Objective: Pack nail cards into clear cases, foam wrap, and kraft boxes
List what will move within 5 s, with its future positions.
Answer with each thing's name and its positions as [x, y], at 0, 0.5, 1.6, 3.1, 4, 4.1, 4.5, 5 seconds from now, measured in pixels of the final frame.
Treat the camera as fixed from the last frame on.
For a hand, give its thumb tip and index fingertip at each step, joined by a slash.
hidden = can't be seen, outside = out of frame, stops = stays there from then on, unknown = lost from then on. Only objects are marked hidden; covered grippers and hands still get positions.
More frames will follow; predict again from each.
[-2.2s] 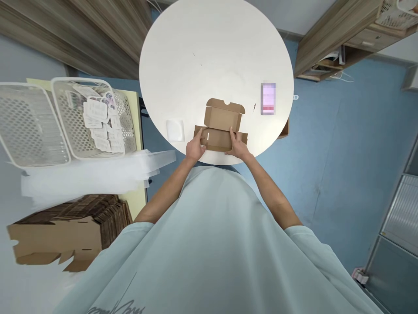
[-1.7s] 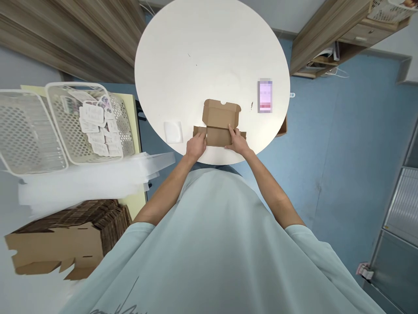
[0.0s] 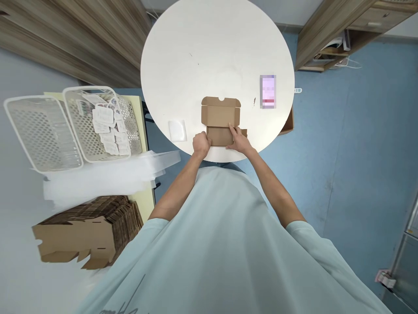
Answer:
white foam-wrapped case: [178, 131] [178, 131] [178, 131] [183, 128] [221, 136] [221, 136] [221, 136] [222, 131]
left hand: [206, 140]/[208, 140] [206, 140]/[208, 140] [206, 141]/[209, 140] [184, 136]/[178, 131] [217, 138]/[213, 130] [216, 137]/[213, 130] [214, 138]/[215, 135] [203, 125]/[202, 121]
right hand: [225, 147]/[228, 123] [244, 140]/[244, 142] [235, 138]/[234, 139] [231, 140]/[232, 146] [226, 136]/[227, 131] [226, 136]/[227, 131] [226, 136]/[225, 137] [233, 124]/[233, 126]

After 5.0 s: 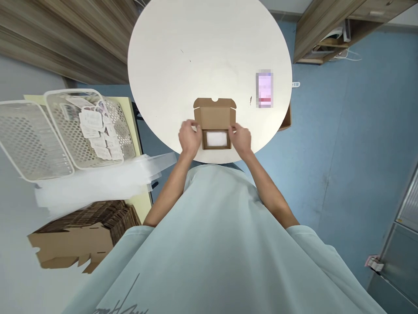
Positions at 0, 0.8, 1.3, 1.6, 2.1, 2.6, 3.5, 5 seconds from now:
small kraft mailer box: [216, 126] [217, 127] [218, 125] [219, 130] [219, 133] [219, 134] [219, 134] [219, 139]
left hand: [198, 127]/[196, 123] [207, 117]/[199, 103] [205, 127]/[203, 115] [210, 139]/[208, 124] [207, 148]/[206, 137] [209, 149]/[211, 144] [209, 145]/[210, 140] [206, 145]/[203, 136]
right hand: [229, 125]/[229, 127] [226, 111]/[233, 100] [230, 122]/[231, 112] [231, 138]/[230, 127] [234, 145]/[233, 136] [231, 146]/[231, 142] [230, 143]/[231, 137] [233, 142]/[234, 134]

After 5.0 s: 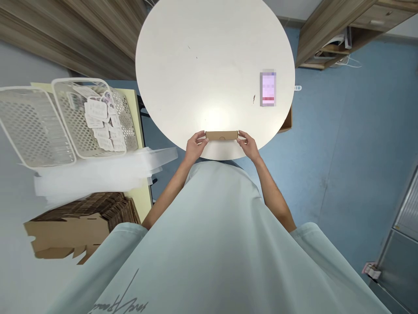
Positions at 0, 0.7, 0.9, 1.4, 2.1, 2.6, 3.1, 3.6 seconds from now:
small kraft mailer box: [221, 135] [221, 136] [223, 139] [226, 148] [243, 174] [272, 179] [323, 161] [323, 134]
left hand: [209, 140]/[206, 132] [208, 140]/[207, 133] [209, 144]/[207, 138] [219, 155]/[215, 151] [230, 182]/[226, 170] [260, 188]/[251, 176] [310, 168]/[296, 159] [304, 138]/[296, 136]
right hand: [235, 138]/[236, 131] [235, 134]/[234, 130] [236, 139]/[235, 134] [237, 151]/[238, 150] [256, 185]/[258, 176] [287, 189]/[284, 178] [335, 170]/[326, 165] [334, 144]/[326, 143]

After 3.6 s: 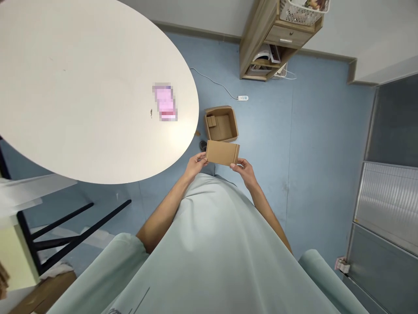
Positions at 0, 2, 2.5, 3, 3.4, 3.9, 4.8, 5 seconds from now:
small kraft mailer box: [223, 153] [216, 118] [216, 118] [216, 118] [216, 118] [216, 118] hidden hidden
left hand: [210, 156]/[209, 153] [216, 123]/[215, 122] [216, 127]/[216, 128] [222, 127]/[225, 129] [228, 117]/[231, 122] [213, 134]/[214, 133] [113, 225]/[125, 210] [64, 256]/[76, 237]
right hand: [231, 163]/[234, 160] [217, 123]/[217, 123] [218, 127]/[217, 125] [218, 124]/[220, 125] [225, 113]/[226, 117] [231, 127]/[227, 127] [157, 194]/[164, 182] [113, 222]/[128, 205]

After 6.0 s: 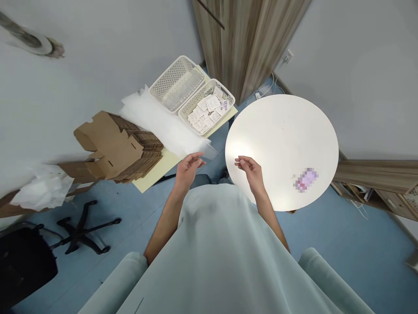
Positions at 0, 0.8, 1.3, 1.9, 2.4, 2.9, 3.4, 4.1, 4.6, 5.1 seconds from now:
press-on nail card: hidden [210, 104] [212, 102] [228, 136] [240, 153] [253, 153] [246, 149] [237, 141] [240, 145] [233, 150]
left hand: [202, 159]/[203, 154] [207, 115]/[208, 111] [212, 111]/[212, 105] [223, 144]/[229, 126] [239, 163]/[245, 141] [249, 147]/[245, 145] [245, 144]/[242, 144] [240, 143]/[241, 132] [236, 137]/[235, 136] [232, 143]/[244, 141]
right hand: [241, 159]/[237, 158] [228, 155]/[231, 156] [223, 165]/[227, 166] [234, 148]/[234, 144] [241, 160]/[239, 160] [255, 156]/[252, 165] [247, 154]/[245, 163] [231, 150]/[235, 155] [244, 152]/[242, 159] [237, 155]/[235, 163]

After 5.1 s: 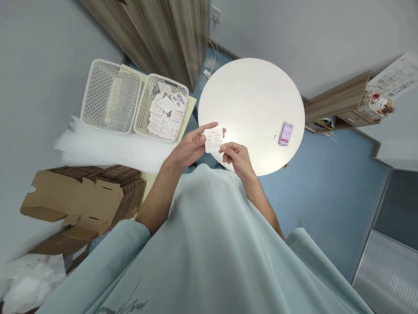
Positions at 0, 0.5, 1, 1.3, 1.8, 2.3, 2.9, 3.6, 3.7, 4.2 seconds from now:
press-on nail card: [214, 140] [214, 138] [219, 137] [222, 139] [221, 138] [225, 142] [227, 144] [226, 143] [226, 142] [221, 147]
left hand: [210, 134]/[219, 126] [219, 139]/[217, 125] [221, 137]/[216, 124] [215, 130]/[212, 127] [213, 127]/[210, 135] [219, 141]/[213, 137] [222, 148]/[217, 147] [223, 137]/[219, 133] [223, 137]/[219, 133] [216, 147]/[215, 140]
right hand: [220, 143]/[221, 151] [217, 145]/[220, 147] [221, 144]/[222, 149] [227, 141]/[229, 146] [228, 141]/[228, 143] [235, 139]/[232, 141] [236, 138]/[236, 140] [234, 150]/[233, 149] [233, 149]/[234, 147] [223, 153]/[226, 151]

